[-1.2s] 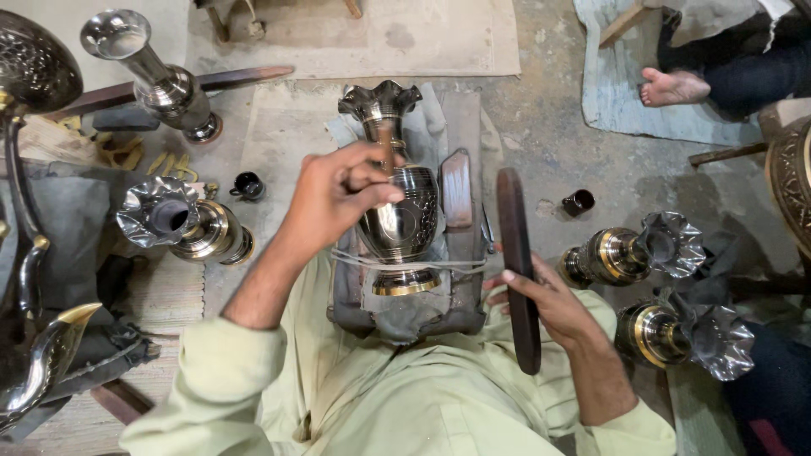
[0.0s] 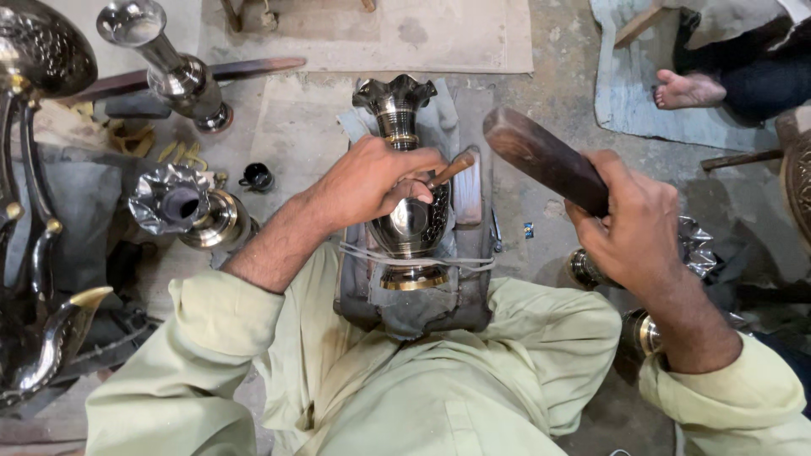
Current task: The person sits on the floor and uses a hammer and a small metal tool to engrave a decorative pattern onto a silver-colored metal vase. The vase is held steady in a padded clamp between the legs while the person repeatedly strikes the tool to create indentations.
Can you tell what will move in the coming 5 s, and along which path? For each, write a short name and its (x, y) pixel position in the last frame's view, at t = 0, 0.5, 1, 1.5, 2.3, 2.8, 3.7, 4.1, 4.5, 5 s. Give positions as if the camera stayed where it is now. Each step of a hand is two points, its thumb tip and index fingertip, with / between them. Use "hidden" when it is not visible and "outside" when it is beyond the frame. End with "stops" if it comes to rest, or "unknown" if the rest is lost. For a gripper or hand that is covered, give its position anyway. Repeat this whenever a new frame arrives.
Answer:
dark wooden mallet stick: (570, 175) (560, 180) (565, 193) (525, 188) (554, 143) (568, 144) (553, 124) (558, 126) (583, 131) (583, 160)
small engraving chisel: (446, 172) (437, 180) (418, 162) (370, 191) (407, 187) (414, 184) (385, 195) (393, 189) (405, 179) (429, 187)
left hand: (421, 188)/(435, 172) (421, 192)/(437, 177) (412, 185)/(417, 164) (397, 203)/(375, 192) (408, 201)/(403, 175) (413, 203)/(412, 166) (404, 200)/(382, 193) (409, 197)/(386, 176) (418, 201)/(399, 174) (421, 208)/(421, 182)
right hand: (571, 200)/(575, 164) (577, 202)/(579, 165) (574, 216)/(579, 182) (511, 229)/(523, 203) (545, 156)/(514, 113) (571, 164)/(545, 116) (511, 129)/(470, 105) (533, 138)/(490, 100) (559, 153)/(533, 110) (581, 186)/(563, 135)

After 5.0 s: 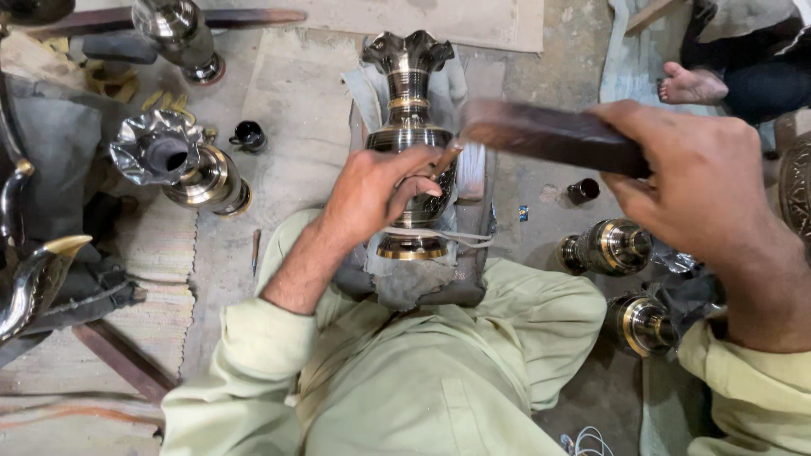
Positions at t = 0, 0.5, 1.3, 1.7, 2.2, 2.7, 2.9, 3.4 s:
dark wooden mallet stick: (608, 146) (591, 212) (587, 171) (580, 156) (587, 135) (539, 88) (484, 94) (477, 108)
small engraving chisel: (444, 161) (472, 189) (458, 159) (458, 152) (414, 160) (370, 175) (365, 186) (365, 217)
left hand: (432, 183)/(437, 155) (449, 202)/(472, 180) (433, 180)/(451, 156) (433, 176)/(450, 148) (417, 177)/(410, 149) (399, 182)/(379, 183) (392, 188)/(375, 185) (395, 199)/(375, 196)
right hand: (602, 173)/(592, 118) (589, 228)/(599, 190) (597, 197)/(600, 150) (587, 182)/(596, 140) (574, 156)/(559, 105) (494, 110)/(445, 77) (450, 126)/(394, 84) (423, 140)/(396, 121)

